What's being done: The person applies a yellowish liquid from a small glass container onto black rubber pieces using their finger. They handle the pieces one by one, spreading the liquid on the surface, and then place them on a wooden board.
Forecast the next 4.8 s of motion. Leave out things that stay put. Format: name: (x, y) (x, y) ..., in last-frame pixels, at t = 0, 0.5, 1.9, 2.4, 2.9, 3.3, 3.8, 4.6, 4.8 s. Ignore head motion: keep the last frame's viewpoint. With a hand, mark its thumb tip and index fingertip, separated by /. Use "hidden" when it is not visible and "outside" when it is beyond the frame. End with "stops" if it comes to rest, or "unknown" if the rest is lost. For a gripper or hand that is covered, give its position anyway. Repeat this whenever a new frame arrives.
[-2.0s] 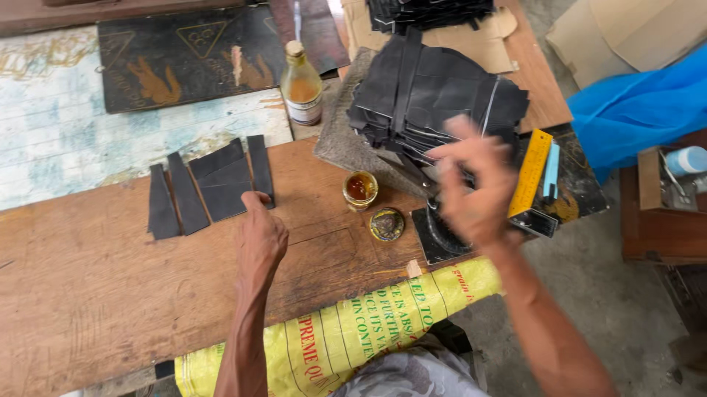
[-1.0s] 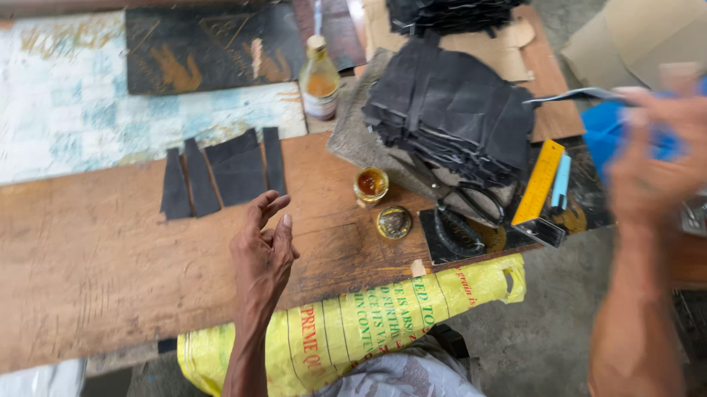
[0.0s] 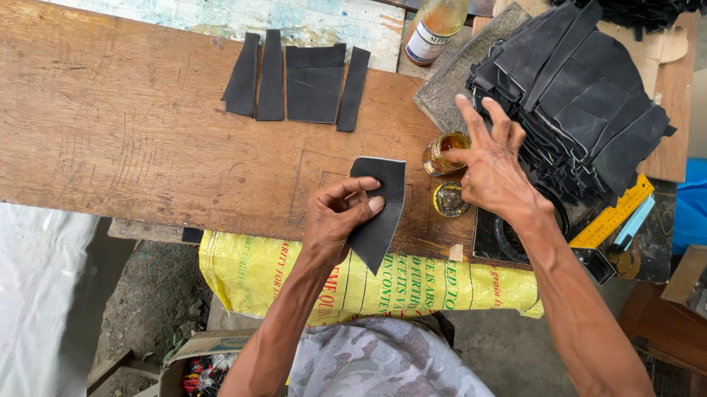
curved black rubber piece: (378, 210) (380, 201) (419, 201) (416, 202) (415, 195) (410, 185) (405, 170) (390, 160) (391, 159)
left hand: (378, 205)/(376, 185) (381, 207)/(369, 163) (422, 219)/(421, 166) (420, 218)/(418, 163) (419, 213)/(417, 156) (419, 210)/(410, 144) (422, 222)/(401, 128) (414, 205)/(383, 119) (413, 205)/(384, 120)
right hand: (472, 182)/(447, 162) (496, 173)/(476, 162) (459, 183)/(468, 145) (453, 194)/(447, 159) (448, 203)/(446, 161) (442, 220)/(437, 172) (443, 232)/(432, 182) (420, 223)/(427, 210) (419, 221)/(428, 213)

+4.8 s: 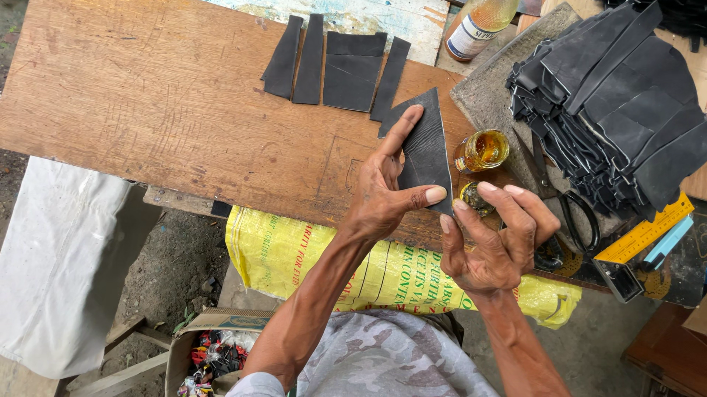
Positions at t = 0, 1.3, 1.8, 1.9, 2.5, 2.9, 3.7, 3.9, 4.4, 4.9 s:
curved black rubber piece: (424, 149) (451, 188) (448, 172) (450, 172) (448, 172) (437, 152) (426, 135) (421, 131) (400, 123) (415, 139)
left hand: (442, 197)/(419, 111) (450, 234)/(460, 148) (451, 216)/(451, 126) (452, 216)/(450, 124) (452, 218)/(448, 127) (454, 201)/(434, 106) (450, 187)/(417, 94) (449, 180)/(408, 92) (435, 155)/(378, 84) (416, 156)/(391, 95)
right hand: (446, 214)/(456, 207) (506, 187)/(508, 123) (481, 218)/(481, 157) (485, 221)/(484, 160) (478, 220)/(481, 162) (471, 232)/(470, 178) (448, 222)/(461, 177) (446, 208)/(460, 182) (494, 214)/(507, 180) (439, 193)/(491, 147)

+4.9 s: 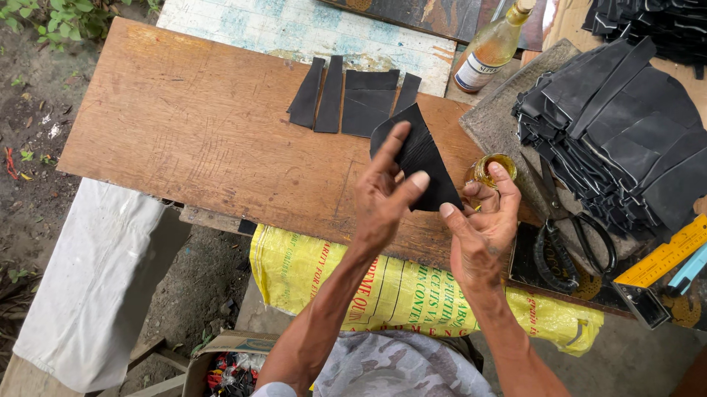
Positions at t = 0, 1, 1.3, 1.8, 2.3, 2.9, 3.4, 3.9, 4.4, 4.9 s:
curved black rubber piece: (420, 160) (425, 120) (425, 127) (428, 133) (436, 118) stops
long tapered black rubber piece: (583, 82) (583, 82) (583, 82) (583, 82) (583, 82) (583, 82) (583, 82) (583, 82) (583, 82) (626, 71)
glass bottle with white label: (488, 53) (488, 53) (488, 53) (488, 53) (488, 53) (487, 44) (527, 40) (513, 45) stops
left hand: (421, 175)/(397, 122) (425, 161)/(417, 151) (424, 168)/(417, 154) (398, 152)/(402, 126) (403, 161)/(404, 132) (408, 154)/(423, 132) (411, 154)/(427, 128) (409, 150)/(423, 129) (508, 117)/(508, 101) (593, 99)/(612, 58)
right hand: (446, 210)/(494, 166) (463, 112)/(470, 66) (451, 105)/(467, 50) (438, 104)/(440, 39) (448, 82)/(454, 31) (503, 1)/(499, 6) (553, 16)/(577, 1) outside (693, 103)/outside (638, 104)/outside

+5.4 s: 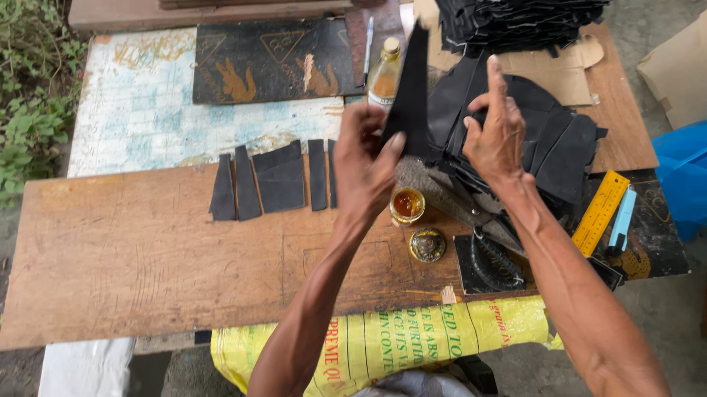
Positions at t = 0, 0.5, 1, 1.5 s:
long tapered black rubber piece: (410, 99) (320, 257) stops
left hand: (399, 138)/(383, 117) (318, 282)/(313, 257) (325, 275)/(318, 245) (329, 271)/(322, 236)
right hand: (467, 112)/(499, 55) (415, 222)/(386, 209) (425, 215)/(403, 210) (418, 214)/(395, 212)

